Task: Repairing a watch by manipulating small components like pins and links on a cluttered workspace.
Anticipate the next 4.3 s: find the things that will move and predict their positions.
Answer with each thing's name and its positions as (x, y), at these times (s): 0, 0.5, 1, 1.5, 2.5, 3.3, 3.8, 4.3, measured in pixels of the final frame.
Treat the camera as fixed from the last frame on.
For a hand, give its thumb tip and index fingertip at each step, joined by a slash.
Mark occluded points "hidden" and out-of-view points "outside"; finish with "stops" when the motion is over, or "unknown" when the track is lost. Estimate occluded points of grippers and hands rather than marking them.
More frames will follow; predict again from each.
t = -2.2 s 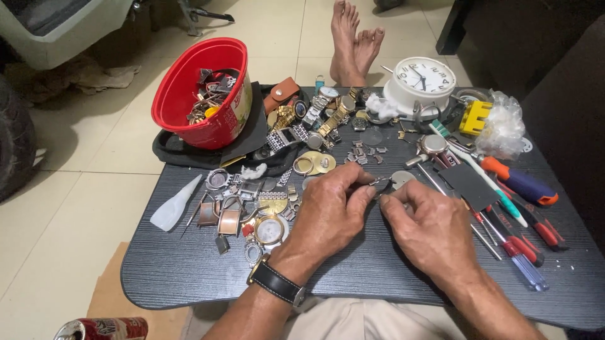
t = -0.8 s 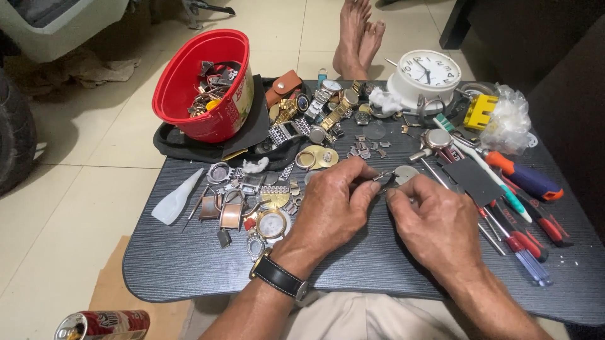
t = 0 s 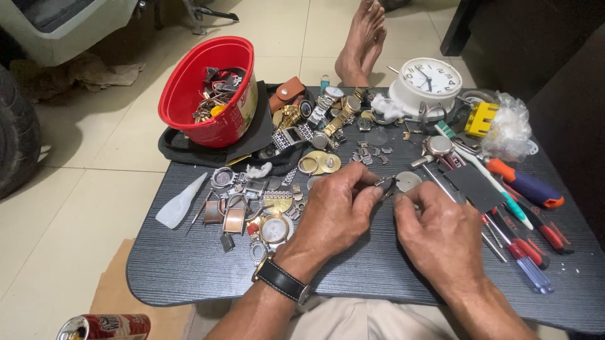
right hand: (405, 201)/(406, 211) (408, 198)/(409, 208) (407, 196)/(410, 205) (400, 203)/(403, 215) (394, 209)/(399, 219) (396, 200)/(400, 203) (399, 203)/(402, 210) (403, 202)/(403, 210)

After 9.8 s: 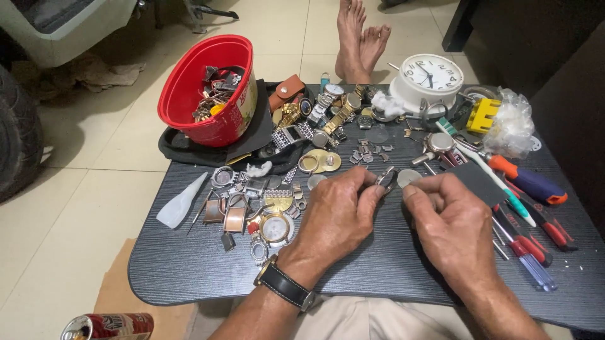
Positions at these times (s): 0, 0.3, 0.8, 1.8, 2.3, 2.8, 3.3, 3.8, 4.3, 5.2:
left hand: (377, 191)/(372, 192) (376, 193)/(373, 191) (380, 190)/(384, 180) (376, 191)/(380, 182) (377, 193)/(379, 186) (378, 192)/(378, 184) (374, 190)/(374, 181) (373, 195)/(374, 180) (375, 197)/(374, 184) (368, 196)/(379, 168)
right hand: (410, 195)/(414, 193) (405, 194)/(408, 183) (403, 191)/(402, 186) (408, 197)/(411, 197) (398, 203)/(397, 205) (401, 202)/(402, 205) (404, 201)/(405, 203) (406, 197)/(408, 200) (411, 198)/(413, 201) (402, 199)/(402, 199)

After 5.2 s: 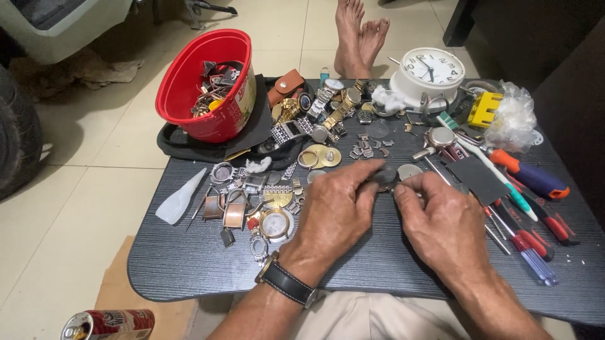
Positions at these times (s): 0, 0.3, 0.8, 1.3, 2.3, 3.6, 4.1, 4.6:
left hand: (369, 189)/(381, 161) (368, 182)/(374, 167) (367, 182)/(372, 176) (369, 182)/(374, 177) (369, 183)/(374, 177) (367, 184)/(370, 176) (368, 187)/(372, 179) (375, 187)/(377, 179)

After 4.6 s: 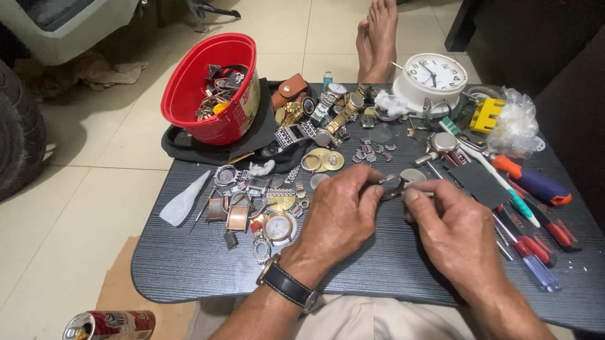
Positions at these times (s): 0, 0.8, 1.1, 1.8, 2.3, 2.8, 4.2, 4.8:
right hand: (410, 199)/(409, 195) (407, 196)/(411, 200) (410, 199)/(410, 203) (410, 199)/(412, 207) (409, 201)/(411, 206) (408, 201)/(409, 207) (406, 196)/(409, 199) (407, 195)/(408, 197)

